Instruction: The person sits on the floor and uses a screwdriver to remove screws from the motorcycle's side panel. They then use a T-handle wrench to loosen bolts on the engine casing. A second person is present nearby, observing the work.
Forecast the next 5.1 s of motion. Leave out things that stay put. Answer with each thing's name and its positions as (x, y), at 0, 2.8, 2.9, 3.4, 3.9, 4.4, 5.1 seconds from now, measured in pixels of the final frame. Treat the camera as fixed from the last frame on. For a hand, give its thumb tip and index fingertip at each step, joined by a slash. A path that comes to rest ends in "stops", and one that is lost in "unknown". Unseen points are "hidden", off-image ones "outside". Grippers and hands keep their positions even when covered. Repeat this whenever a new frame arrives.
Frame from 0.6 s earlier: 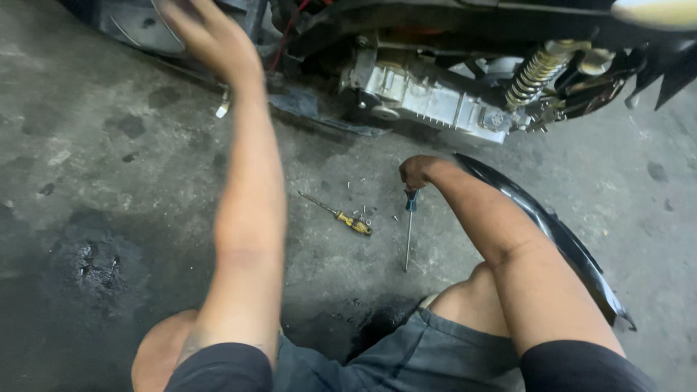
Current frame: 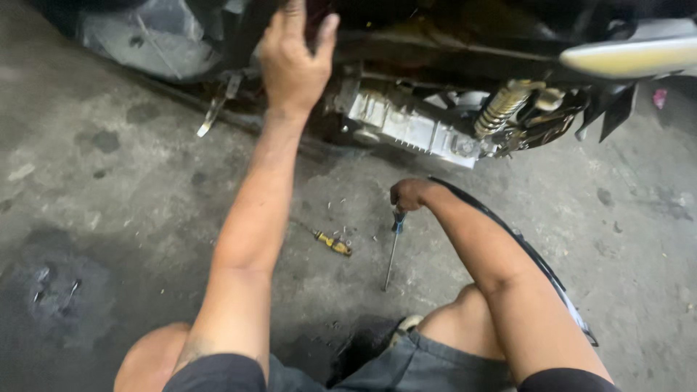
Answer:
blue-handled screwdriver: (394, 242) (420, 256) stops
left hand: (338, 26)/outside (283, 91)/(290, 95) (319, 112)/(318, 111) (336, 142)/(316, 123) (331, 131)/(320, 112) (334, 136)/(318, 109) (319, 144)/(315, 139)
right hand: (400, 205)/(396, 203) (571, 50)/(588, 24) (525, 76)/(533, 54) (410, 178)/(408, 164) (398, 177)/(396, 169) (380, 193)/(379, 183) (414, 206)/(414, 199)

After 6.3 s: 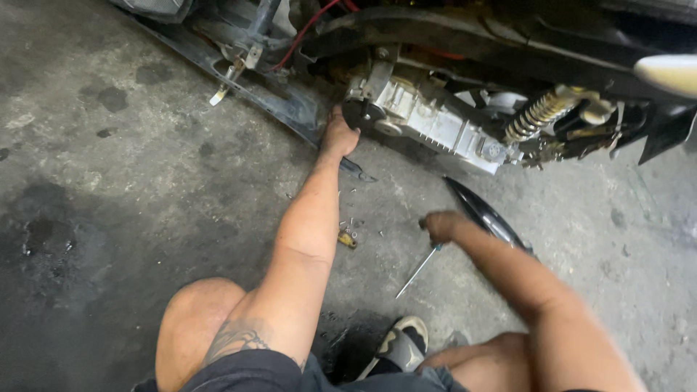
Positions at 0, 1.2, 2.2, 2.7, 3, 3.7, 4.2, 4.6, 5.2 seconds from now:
blue-handled screwdriver: (428, 256) (414, 213) (424, 184) (429, 191) (417, 189) (386, 231) (385, 257) (381, 259) (376, 263)
small black round cap: (353, 113) (356, 106) (350, 103) (350, 104) (342, 122) (338, 144) (334, 141) (337, 126) (354, 102)
left hand: (359, 128)/(338, 101) (358, 138)/(343, 112) (361, 113)/(356, 108) (368, 112)/(360, 109) (359, 124)/(354, 127) (341, 134)/(342, 135) (340, 135)/(341, 134) (343, 120)/(344, 119) (363, 106)/(352, 89)
right hand: (433, 238)/(424, 228) (413, 228)/(412, 227) (414, 187)/(409, 191) (420, 195)/(415, 198) (409, 196)/(405, 199) (397, 241)/(392, 240) (389, 264)/(388, 261) (386, 261)/(383, 259) (413, 145)/(415, 137)

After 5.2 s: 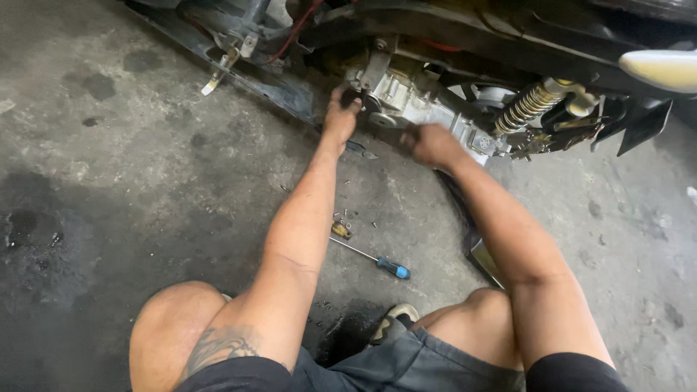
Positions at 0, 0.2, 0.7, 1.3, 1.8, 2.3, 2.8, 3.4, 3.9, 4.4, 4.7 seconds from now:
small black round cap: (350, 98) (351, 101) (349, 104) (333, 103) (328, 108) (357, 132) (359, 132) (331, 108) (336, 103) (355, 100) (354, 98)
left hand: (359, 102)/(348, 85) (360, 103)/(350, 88) (359, 104)/(348, 91) (343, 104)/(338, 94) (335, 106)/(331, 100) (359, 124)/(364, 121) (365, 122)/(368, 125) (341, 103)/(335, 97) (346, 99)/(338, 95) (372, 98)/(350, 81) (372, 97)/(350, 80)
right hand: (408, 141)/(409, 134) (421, 95)/(430, 83) (403, 99)/(415, 77) (464, 136)/(462, 134) (484, 166)/(480, 166) (479, 164)/(478, 164) (478, 166)/(479, 164) (478, 158)/(476, 163) (481, 154)/(477, 161) (488, 148)/(479, 159) (484, 144)/(481, 161)

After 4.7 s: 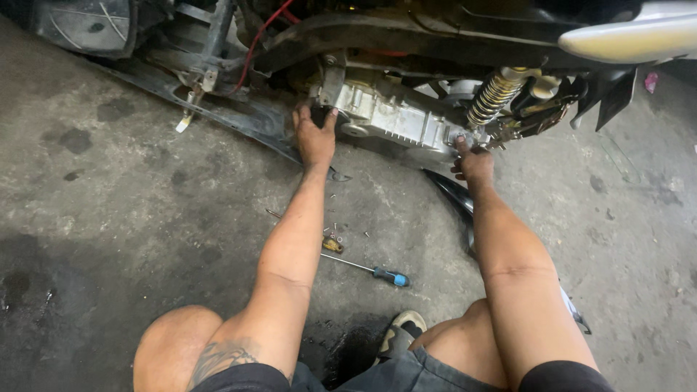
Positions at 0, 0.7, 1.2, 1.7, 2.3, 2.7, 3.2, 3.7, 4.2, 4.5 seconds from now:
left hand: (335, 110)/(311, 96) (333, 119)/(308, 116) (323, 122)/(308, 117) (330, 116)/(310, 99) (331, 120)/(308, 101) (331, 121)/(310, 102) (330, 120)/(309, 100) (330, 123)/(309, 100) (333, 115)/(306, 92) (333, 129)/(308, 106)
right hand: (460, 138)/(460, 154) (454, 139)/(461, 153) (454, 140)/(460, 161) (412, 126)/(425, 131) (421, 129)/(438, 117) (420, 129)/(430, 136) (456, 137)/(459, 142) (473, 163)/(479, 146) (460, 163)/(471, 142) (456, 167)/(466, 152)

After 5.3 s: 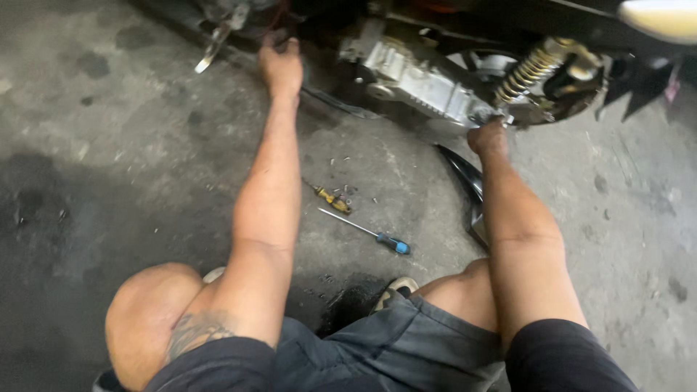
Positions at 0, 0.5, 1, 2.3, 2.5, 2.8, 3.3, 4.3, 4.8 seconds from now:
long dusty gray side panel: (257, 68) (252, 57) (244, 55) outside outside outside hidden hidden hidden
small black round cap: (281, 44) hidden hidden (189, 176) hidden hidden hidden hidden hidden
left hand: (294, 40)/(284, 33) (286, 54)/(292, 55) (255, 60)/(265, 56) (252, 140)/(219, 157) unknown
right hand: (471, 128)/(488, 118) (371, 111)/(382, 107) (329, 86)/(330, 71) (497, 46)/(479, 74) outside/(481, 39) unknown

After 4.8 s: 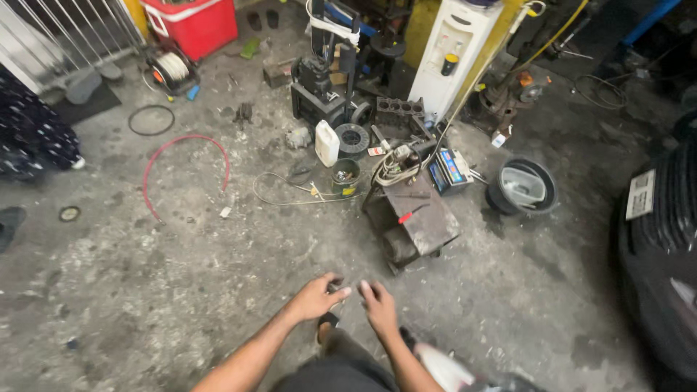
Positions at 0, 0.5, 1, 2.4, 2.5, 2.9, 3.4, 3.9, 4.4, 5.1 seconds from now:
small black round cap: (333, 287) hidden hidden outside outside outside outside outside outside hidden
left hand: (348, 293)/(340, 280) (314, 130)/(308, 127) (247, 44)/(244, 47) outside outside outside outside outside outside outside/(313, 4)
right hand: (365, 286)/(362, 291) (290, 104)/(291, 108) (232, 22)/(234, 26) outside outside outside outside outside outside (311, 4)/(313, 11)

